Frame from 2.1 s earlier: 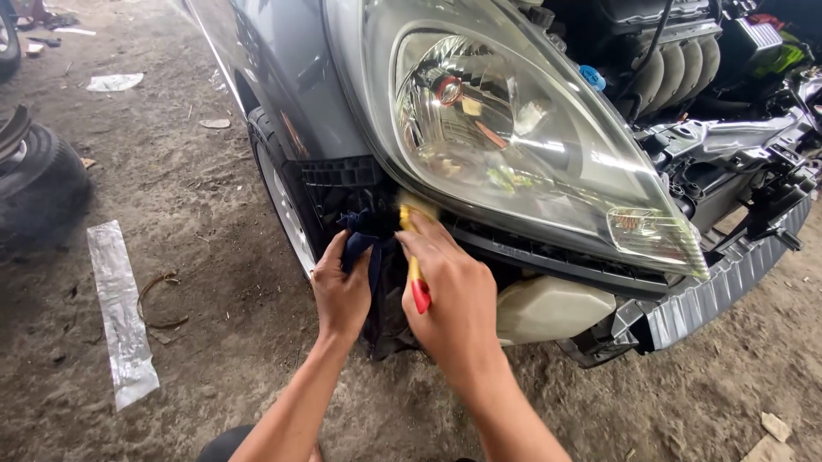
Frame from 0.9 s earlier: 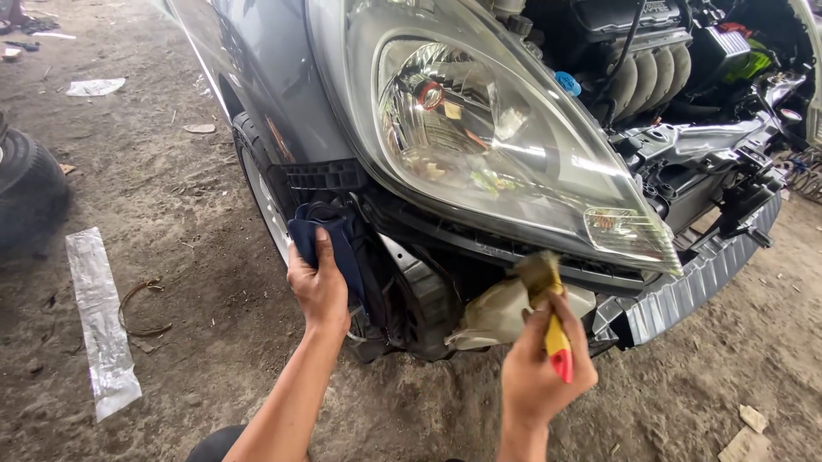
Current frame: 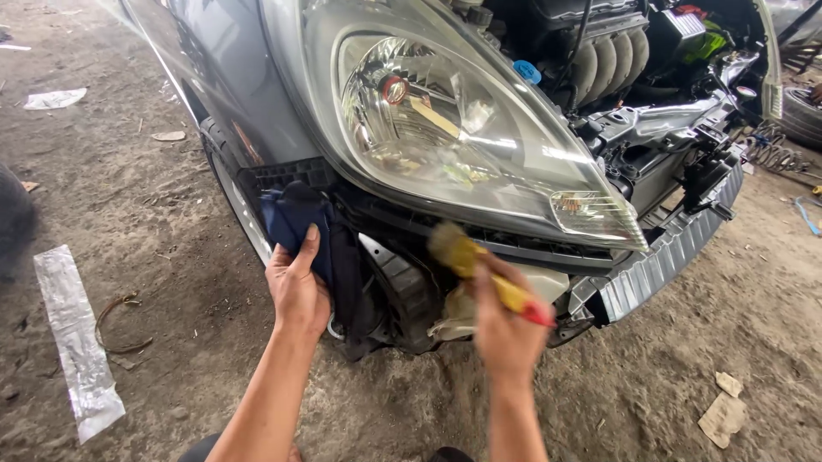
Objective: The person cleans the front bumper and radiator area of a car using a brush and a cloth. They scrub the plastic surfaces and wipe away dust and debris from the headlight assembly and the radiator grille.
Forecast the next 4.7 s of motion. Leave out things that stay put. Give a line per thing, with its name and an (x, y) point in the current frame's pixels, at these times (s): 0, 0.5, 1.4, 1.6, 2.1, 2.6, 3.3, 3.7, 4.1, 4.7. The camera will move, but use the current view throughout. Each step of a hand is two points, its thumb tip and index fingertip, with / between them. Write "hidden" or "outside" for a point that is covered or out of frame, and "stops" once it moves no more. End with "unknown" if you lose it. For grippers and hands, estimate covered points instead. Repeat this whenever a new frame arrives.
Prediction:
yellow paintbrush with red tip: (485, 273) (601, 291) (588, 290) (600, 286) (499, 371) (508, 385) (516, 396) (516, 401) (512, 400) (520, 402)
dark blue cloth: (321, 250) (360, 231) (356, 237) (355, 236) (416, 239) (376, 225) (425, 236) (517, 260) (536, 264) (578, 273)
left hand: (315, 230)/(307, 222) (369, 243)/(363, 213) (374, 247)/(359, 212) (373, 246)/(355, 212) (427, 264)/(406, 231) (388, 237)/(357, 210) (428, 258)/(429, 237) (497, 267)/(523, 254) (512, 276)/(551, 260) (558, 281)/(592, 269)
right hand: (478, 272)/(479, 257) (588, 285)/(591, 276) (574, 288)/(570, 277) (592, 281)/(585, 270) (484, 374)/(480, 355) (490, 383)/(486, 370) (498, 391)/(493, 385) (500, 397)/(496, 388) (497, 394)/(489, 388) (504, 394)/(498, 388)

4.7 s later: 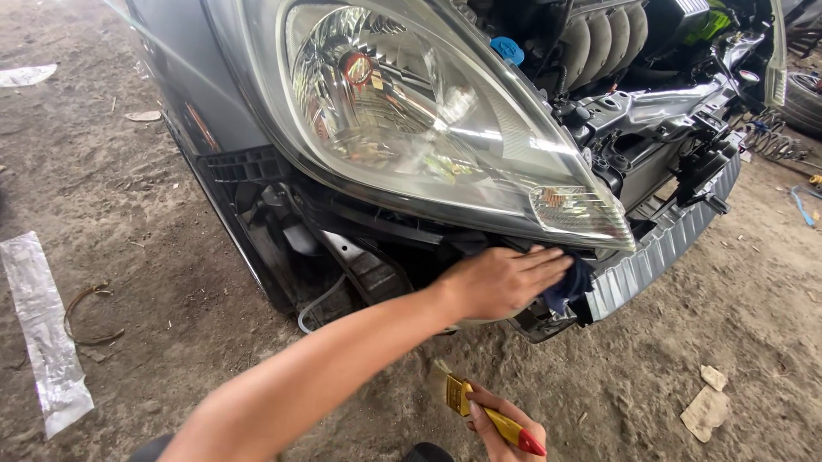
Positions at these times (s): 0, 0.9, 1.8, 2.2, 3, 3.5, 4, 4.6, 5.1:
yellow paintbrush with red tip: (488, 412) (493, 416) (494, 415) (493, 406) (472, 341) (437, 339) (426, 354) (441, 372) (467, 361)
dark blue cloth: (552, 276) (555, 272) (357, 239) (314, 215) (339, 312) (339, 311) (339, 309) (346, 308) (358, 315)
left hand: (531, 285)/(567, 271) (538, 285)/(570, 269) (342, 254)/(332, 221) (320, 232)/(285, 212) (328, 291)/(334, 274) (328, 290)/(330, 271) (328, 288)/(329, 269) (337, 288)/(341, 271) (348, 297)/(349, 276)
right hand: (471, 404)/(466, 397) (478, 406)/(472, 402) (482, 404)/(477, 399) (485, 402)/(479, 394) (467, 343)/(466, 320) (424, 338)/(436, 318) (415, 349)/(414, 339) (424, 365)/(430, 354) (455, 369)/(455, 347)

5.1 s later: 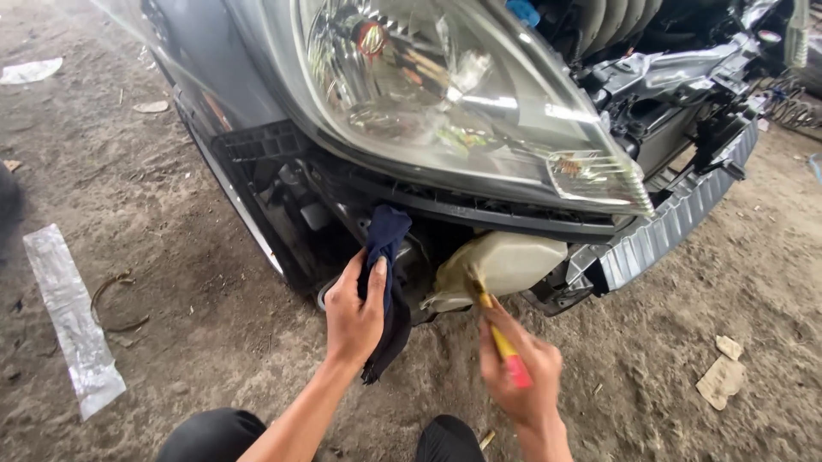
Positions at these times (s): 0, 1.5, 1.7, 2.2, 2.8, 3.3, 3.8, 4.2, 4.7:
yellow paintbrush with red tip: (495, 326) (566, 336) (590, 331) (525, 328) (455, 360) (460, 356) (486, 344) (505, 346) (473, 343)
dark blue cloth: (388, 282) (398, 285) (396, 286) (392, 289) (396, 292) (396, 288) (398, 296) stops
left hand: (379, 264)/(377, 245) (390, 267)/(387, 248) (390, 269)/(386, 250) (385, 271)/(382, 250) (389, 272)/(387, 252) (390, 268)/(388, 250) (393, 276)/(389, 256) stops
right hand: (482, 334)/(483, 313) (550, 332)/(557, 319) (582, 328)/(592, 316) (513, 330)/(514, 318) (462, 376)/(439, 353) (469, 366)/(446, 338) (477, 339)/(481, 328) (500, 337)/(504, 327) (474, 334)/(472, 326)

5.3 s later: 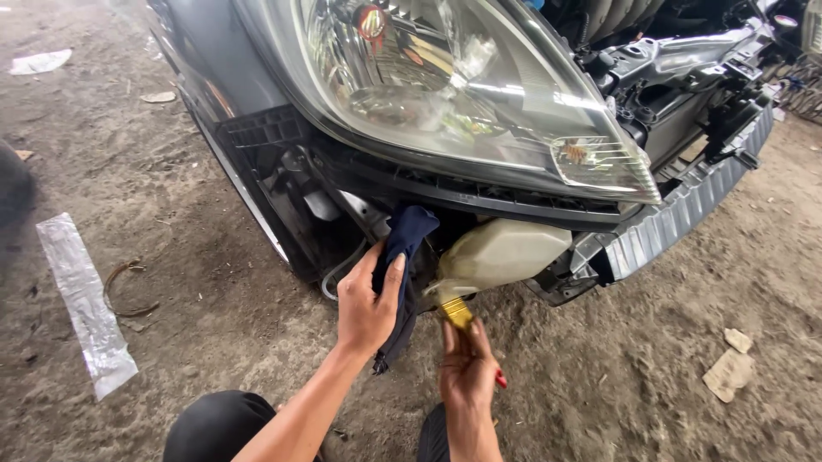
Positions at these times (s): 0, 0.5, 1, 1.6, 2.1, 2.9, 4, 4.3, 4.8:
yellow paintbrush with red tip: (470, 332) (457, 338) (480, 332) (578, 318) (553, 296) (467, 306) (514, 362) (526, 363) (532, 366)
dark blue cloth: (403, 280) (404, 279) (400, 279) (408, 277) (426, 283) (391, 272) (499, 254) (537, 248) (534, 253)
left hand: (398, 259)/(395, 240) (397, 260)/(393, 237) (395, 261)/(391, 240) (403, 259)/(401, 241) (422, 269)/(410, 246) (376, 247)/(371, 230) (486, 278)/(486, 252) (558, 260)/(584, 248) (554, 266)/(579, 258)
right hand: (474, 328)/(473, 319) (440, 337)/(444, 324) (473, 332)/(474, 319) (579, 306)/(581, 299) (536, 293)/(545, 280) (454, 301)/(458, 286) (501, 356)/(502, 347) (513, 354)/(512, 343) (519, 359)/(517, 346)

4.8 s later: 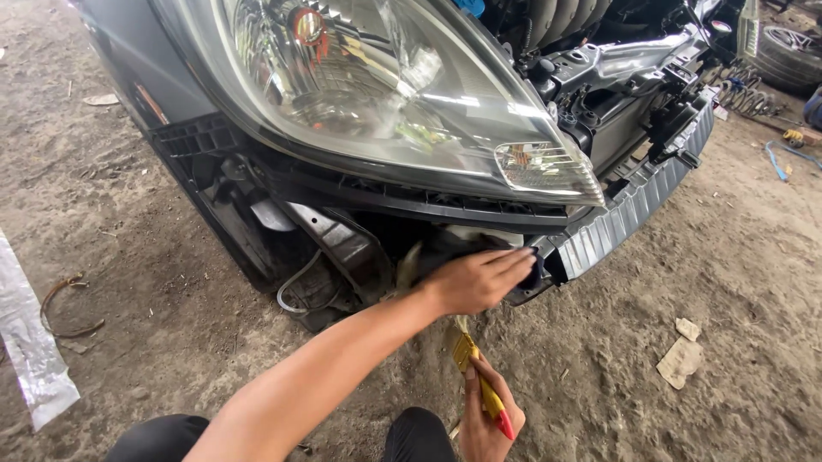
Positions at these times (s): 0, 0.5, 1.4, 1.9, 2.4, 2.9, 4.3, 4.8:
yellow paintbrush with red tip: (484, 379) (500, 382) (510, 386) (489, 372) (497, 386) (503, 384) (517, 401) (519, 397)
dark blue cloth: (488, 263) (424, 287) (415, 310) (444, 275) (472, 276) (486, 267) (439, 273) (445, 268)
left hand: (508, 276)/(531, 267) (461, 295)/(456, 246) (397, 315)/(414, 298) (420, 276)/(430, 250) (464, 257)/(463, 256) (476, 273)/(489, 260) (428, 283)/(436, 265) (438, 283)/(446, 263)
right hand: (471, 372)/(471, 358) (493, 376)/(494, 365) (501, 381)/(505, 368) (482, 363)/(484, 350) (492, 372)/(491, 364) (500, 373)/(499, 365) (514, 389)/(514, 379) (516, 388)/(515, 379)

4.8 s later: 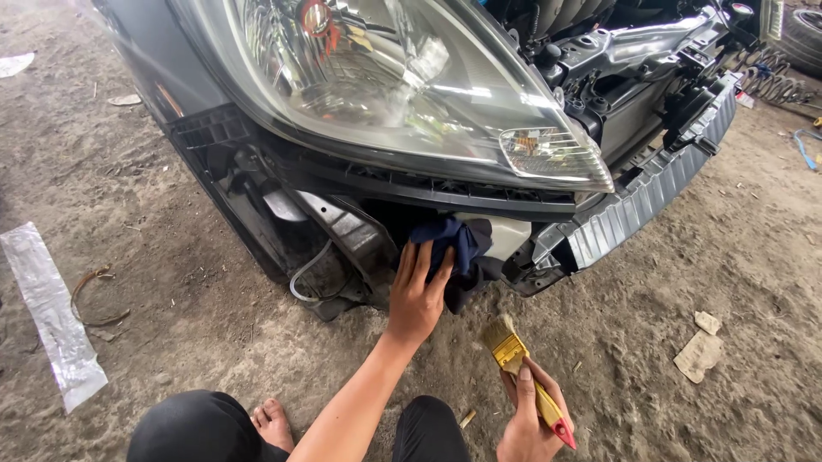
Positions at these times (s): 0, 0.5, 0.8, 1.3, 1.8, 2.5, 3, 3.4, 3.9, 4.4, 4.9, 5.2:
yellow paintbrush with red tip: (528, 380) (534, 380) (535, 381) (566, 314) (559, 261) (553, 238) (690, 163) (797, 145) (720, 162) (659, 187) (669, 189) (672, 194)
dark blue cloth: (453, 254) (454, 256) (477, 244) (430, 244) (441, 249) (502, 240) (655, 145) (763, 123) (611, 144) (608, 139) (621, 128) (643, 127)
left hand: (447, 268)/(455, 249) (448, 268)/(448, 245) (466, 248)/(451, 222) (417, 222)/(403, 229) (426, 223)/(414, 217) (496, 228)/(478, 234) (681, 123)/(647, 132) (775, 107)/(747, 119) (631, 154)/(604, 152) (597, 152)/(587, 139) (609, 125)/(601, 127) (645, 128)/(627, 135)
right hand: (525, 371)/(524, 363) (530, 372)/(530, 362) (535, 370)/(535, 361) (556, 313)/(563, 301) (546, 266)/(545, 250) (552, 251)/(550, 253) (673, 150)/(657, 162) (784, 131)/(758, 144) (709, 159)/(693, 154) (652, 191)/(637, 183) (665, 198)/(648, 186) (669, 194)/(654, 191)

